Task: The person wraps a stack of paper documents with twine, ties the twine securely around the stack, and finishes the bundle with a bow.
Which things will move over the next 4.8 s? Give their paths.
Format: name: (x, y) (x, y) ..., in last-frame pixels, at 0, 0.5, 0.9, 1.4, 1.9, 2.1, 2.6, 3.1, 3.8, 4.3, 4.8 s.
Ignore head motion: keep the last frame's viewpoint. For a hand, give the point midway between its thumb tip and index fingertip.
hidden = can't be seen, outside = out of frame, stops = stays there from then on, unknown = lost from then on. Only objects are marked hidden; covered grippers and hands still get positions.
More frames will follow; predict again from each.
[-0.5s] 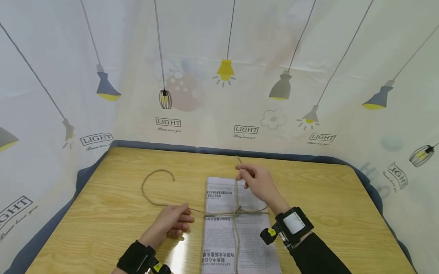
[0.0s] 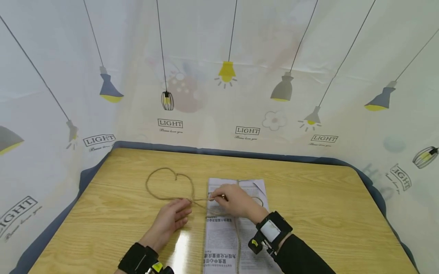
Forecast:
brown jute twine: (214, 212) (217, 211) (231, 213) (234, 213) (234, 213) (233, 213) (234, 213) (238, 211) stops
left hand: (191, 197) (188, 193) (188, 188) (199, 177) (180, 164) (176, 162) (203, 156) (231, 170) (241, 194) (240, 191) (240, 190)
right hand: (214, 195) (222, 198) (239, 183) (251, 190) (250, 196) (250, 196) (251, 198) (250, 195) (248, 192) (253, 190) (244, 196)

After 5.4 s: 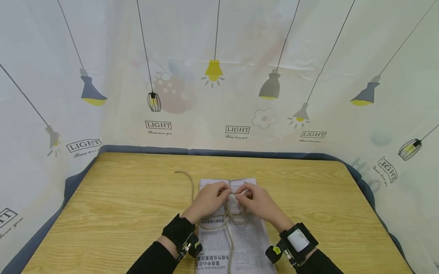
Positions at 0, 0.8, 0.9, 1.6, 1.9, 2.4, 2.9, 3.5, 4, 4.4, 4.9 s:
left hand: (231, 190) (235, 191) (234, 191) (232, 187) (222, 185) (207, 196) (179, 200) (190, 199) (226, 203) (211, 207) (196, 211)
right hand: (236, 193) (240, 199) (241, 200) (246, 181) (252, 179) (270, 181) (296, 189) (271, 194) unknown

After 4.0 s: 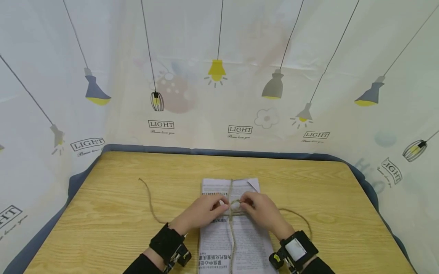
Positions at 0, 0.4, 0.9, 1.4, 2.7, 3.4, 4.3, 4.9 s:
left hand: (228, 202) (213, 207) (198, 210) (194, 212) (190, 211) (186, 198) (219, 186) (240, 183)

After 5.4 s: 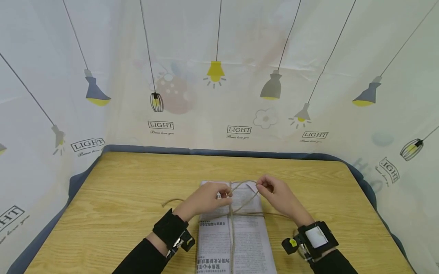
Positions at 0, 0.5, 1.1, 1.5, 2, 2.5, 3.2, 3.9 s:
left hand: (232, 195) (242, 199) (241, 194) (241, 197) (238, 194) (234, 194) (247, 181) (248, 184)
right hand: (255, 184) (261, 187) (279, 209) (271, 187) (246, 174) (263, 188) (252, 187) (274, 193)

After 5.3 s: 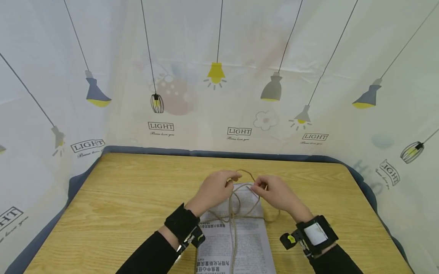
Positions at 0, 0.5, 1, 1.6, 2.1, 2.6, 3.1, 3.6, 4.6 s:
left hand: (238, 177) (210, 188) (200, 192) (209, 209) (243, 235) (253, 236) (247, 221) (238, 186) (217, 178)
right hand: (252, 188) (255, 185) (257, 185) (255, 183) (254, 182) (252, 181) (244, 183) (236, 187) (248, 229)

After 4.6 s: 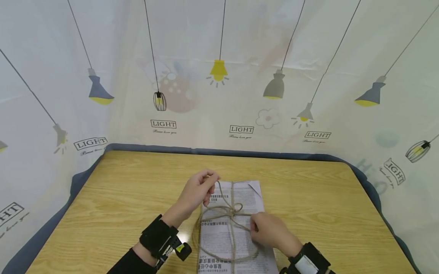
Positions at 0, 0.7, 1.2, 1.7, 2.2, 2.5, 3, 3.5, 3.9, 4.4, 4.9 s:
left hand: (219, 176) (212, 180) (212, 185) (213, 192) (214, 190) (219, 192) (230, 199) (229, 200) (224, 198) stops
right hand: (251, 227) (257, 205) (267, 206) (256, 211) (243, 210) (236, 210) (232, 207) (236, 204) (241, 199) (226, 221) (242, 215)

